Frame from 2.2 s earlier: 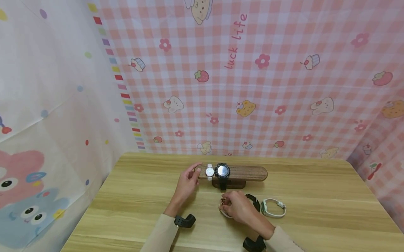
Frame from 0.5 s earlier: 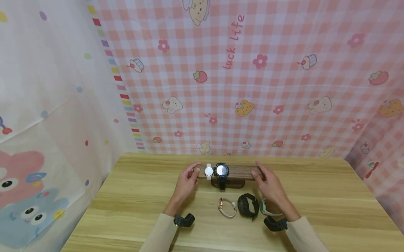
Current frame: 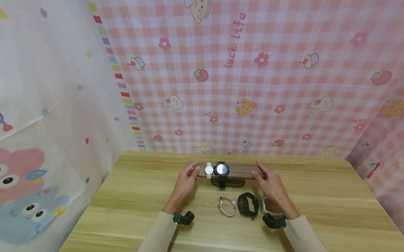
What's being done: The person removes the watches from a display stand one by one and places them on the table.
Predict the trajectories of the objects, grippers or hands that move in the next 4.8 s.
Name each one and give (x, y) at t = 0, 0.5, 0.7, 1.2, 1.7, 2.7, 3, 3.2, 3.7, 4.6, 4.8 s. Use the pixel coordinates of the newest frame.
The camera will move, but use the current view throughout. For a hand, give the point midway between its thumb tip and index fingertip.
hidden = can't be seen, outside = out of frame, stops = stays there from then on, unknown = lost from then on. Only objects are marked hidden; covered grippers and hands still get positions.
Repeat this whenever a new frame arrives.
white round-faced watch: (209, 170) (209, 170) (209, 170) (209, 169) (208, 169) (202, 169) (200, 168) (198, 169) (194, 170) (195, 184) (198, 188)
left hand: (200, 162) (198, 161) (200, 161) (210, 166) (212, 167) (205, 166) (202, 165) (201, 166) (197, 167) (199, 180) (202, 184)

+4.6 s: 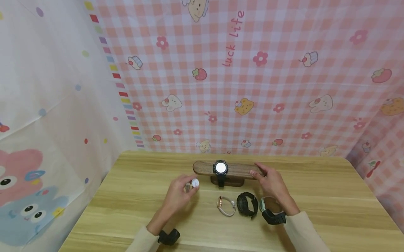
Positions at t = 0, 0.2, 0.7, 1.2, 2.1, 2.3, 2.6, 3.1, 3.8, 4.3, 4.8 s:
white round-faced watch: (194, 183) (198, 187) (205, 194) (210, 198) (212, 203) (212, 203) (212, 203) (205, 202) stops
left hand: (198, 179) (201, 184) (207, 190) (211, 194) (215, 199) (215, 200) (215, 200) (212, 189) (214, 172) (219, 164) (222, 165)

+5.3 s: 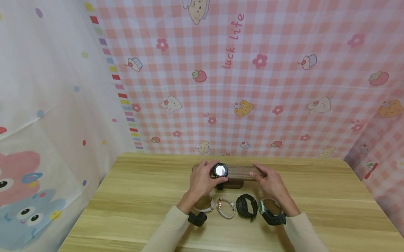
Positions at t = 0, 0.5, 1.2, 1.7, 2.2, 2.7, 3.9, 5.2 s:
black round sports watch: (220, 171) (219, 171) (215, 172) (210, 171) (203, 171) (198, 171) (185, 174) (178, 189)
left hand: (222, 168) (221, 168) (217, 169) (212, 169) (206, 168) (201, 168) (189, 170) (183, 185)

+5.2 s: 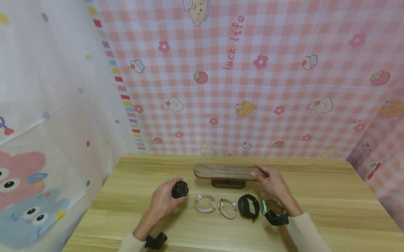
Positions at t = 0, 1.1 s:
black round sports watch: (180, 189) (184, 198)
left hand: (185, 185) (189, 194)

